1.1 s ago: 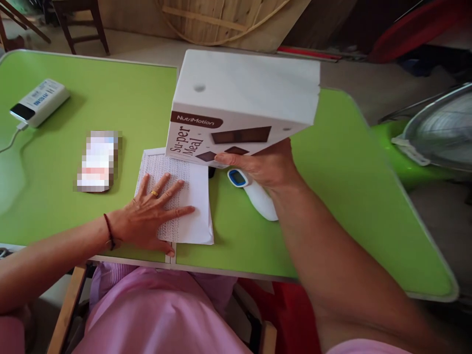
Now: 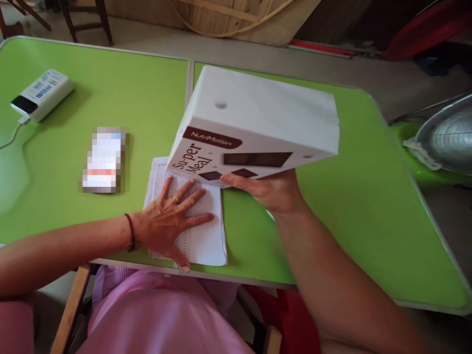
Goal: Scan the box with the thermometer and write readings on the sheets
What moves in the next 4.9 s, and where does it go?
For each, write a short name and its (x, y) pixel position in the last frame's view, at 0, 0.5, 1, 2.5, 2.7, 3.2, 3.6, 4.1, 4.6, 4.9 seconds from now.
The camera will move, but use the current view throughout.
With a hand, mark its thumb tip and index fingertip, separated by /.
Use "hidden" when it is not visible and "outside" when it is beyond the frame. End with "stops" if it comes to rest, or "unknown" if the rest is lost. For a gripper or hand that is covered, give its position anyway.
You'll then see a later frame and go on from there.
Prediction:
white Super Meal box: (254, 130) (254, 130) (259, 124) (271, 106) (245, 129) (244, 135) (220, 161) (224, 161) (228, 147) (204, 150)
stack of written paper sheets: (187, 211) (193, 212) (195, 211) (202, 223) stops
left hand: (192, 275)/(212, 216) (194, 273)/(217, 218) (199, 274)/(220, 219) (168, 169)/(168, 161) (171, 177)/(164, 175) (185, 269)/(213, 252) (179, 251)/(179, 248) (114, 180)/(83, 141) (184, 182)/(166, 126) (183, 179)/(164, 158)
right hand: (220, 175)/(229, 156) (213, 179)/(213, 164) (212, 179)/(211, 167) (233, 168)/(242, 148) (220, 179)/(233, 155) (211, 188)/(211, 174) (199, 203)/(198, 190) (202, 204)/(201, 187) (207, 197)/(208, 174) (208, 210)/(247, 177)

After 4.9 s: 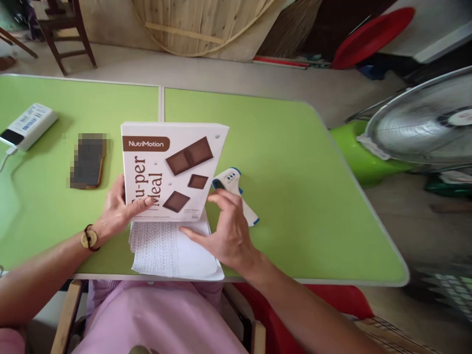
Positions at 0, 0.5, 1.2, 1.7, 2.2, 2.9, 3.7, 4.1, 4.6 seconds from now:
white Super Meal box: (171, 172) (174, 185) (169, 180) (174, 178) (175, 179) (175, 179) (176, 179) (169, 174) (160, 139)
white and blue infrared thermometer: (235, 191) (235, 191) (255, 164) (195, 249) (192, 248) (191, 246) (190, 245) (196, 255) (201, 262)
left hand: (153, 198)/(141, 178) (155, 206)/(144, 182) (159, 228)/(155, 196) (160, 222)/(156, 196) (160, 223)/(153, 189) (159, 224)/(156, 194) (158, 217)/(146, 184) (154, 209)/(141, 180) (150, 180)/(139, 157)
right hand: (181, 220)/(204, 192) (217, 211)/(216, 199) (234, 183)/(220, 161) (180, 261)/(178, 270) (171, 263)/(167, 259) (169, 258)/(169, 261) (167, 259)/(167, 256) (181, 273)/(185, 267) (190, 267)/(192, 281)

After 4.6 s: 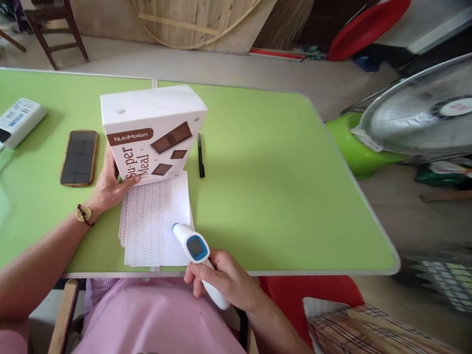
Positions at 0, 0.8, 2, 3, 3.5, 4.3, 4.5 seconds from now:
white and blue infrared thermometer: (198, 258) (207, 209) (226, 190) stops
black pen: (201, 156) (201, 156) (211, 231) (212, 227) (213, 228) (209, 229) (209, 229)
left hand: (145, 177)/(133, 153) (168, 251)/(166, 203) (166, 249)/(162, 208) (163, 243)/(160, 217) (168, 257)/(164, 216) (166, 249)/(164, 216) (166, 249)/(164, 216)
right hand: (186, 264)/(188, 277) (209, 219)/(205, 201) (198, 234)/(197, 230) (178, 215)/(181, 212) (176, 213)/(181, 219) stops

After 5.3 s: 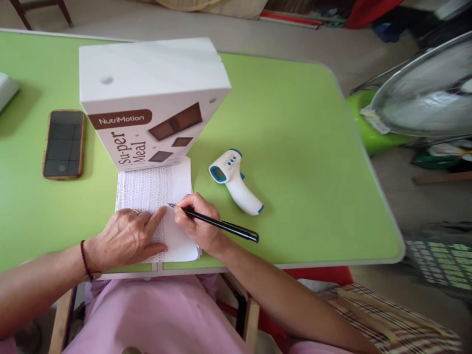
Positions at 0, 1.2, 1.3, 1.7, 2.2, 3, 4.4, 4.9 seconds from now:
black pen: (214, 221) (219, 220) (219, 220) (222, 218) (219, 219) (218, 219) (184, 206) (184, 205)
left hand: (165, 242)/(163, 209) (163, 242)/(162, 209) (163, 242)/(162, 209) (164, 242)/(163, 208) (164, 242)/(163, 209) (161, 259)/(162, 209) (143, 165)/(121, 118) (138, 160)/(127, 125)
right hand: (176, 206)/(181, 213) (182, 205)/(187, 212) (181, 204)/(186, 212) (183, 204)/(187, 211) (181, 205)/(184, 211) (181, 205)/(184, 211) (173, 209)/(174, 189) (172, 207)/(174, 190)

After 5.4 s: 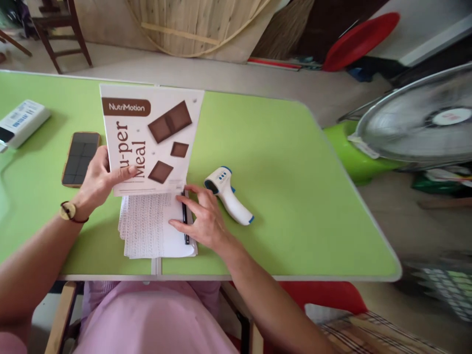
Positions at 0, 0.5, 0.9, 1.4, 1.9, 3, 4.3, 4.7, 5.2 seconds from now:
white Super Meal box: (150, 141) (160, 161) stops
white and blue infrared thermometer: (228, 195) (228, 195) (239, 185) (240, 184) (345, 190) (171, 220) (171, 220) (219, 197) (217, 186)
black pen: (185, 215) (192, 224) (205, 214) stops
left hand: (139, 173)/(128, 150) (148, 190)/(145, 166) (150, 192)/(148, 169) (149, 191)/(148, 168) (149, 193)/(147, 169) (151, 191)/(148, 175) (150, 192)/(149, 177) (148, 195)/(146, 167) (147, 197)/(147, 168)
right hand: (171, 218)/(175, 200) (177, 217)/(179, 202) (219, 196)/(240, 172) (232, 200)/(251, 183) (270, 216)/(280, 188) (159, 234)/(157, 234) (157, 235)/(157, 238) (215, 211)/(220, 197) (213, 196)/(219, 186)

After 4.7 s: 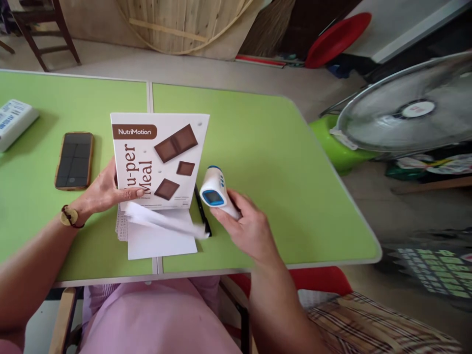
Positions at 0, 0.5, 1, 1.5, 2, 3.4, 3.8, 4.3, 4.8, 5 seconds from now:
white Super Meal box: (157, 160) (158, 161) (162, 160) (157, 141) (161, 139) stops
white and blue infrared thermometer: (217, 194) (213, 183) stops
black pen: (202, 210) (202, 210) (206, 213) (194, 189) (225, 220) (208, 219) stops
left hand: (145, 195)/(141, 166) (145, 197)/(143, 168) (144, 192)/(139, 163) (142, 177)/(113, 141) (172, 266)/(185, 235) (175, 255)/(190, 244) stops
right hand: (212, 208)/(216, 193) (209, 192)/(214, 182) (201, 195)/(203, 193) (200, 205)/(188, 194) (217, 217)/(217, 201) (176, 208)/(177, 212) (175, 208)/(177, 212) (178, 208)/(178, 211) stops

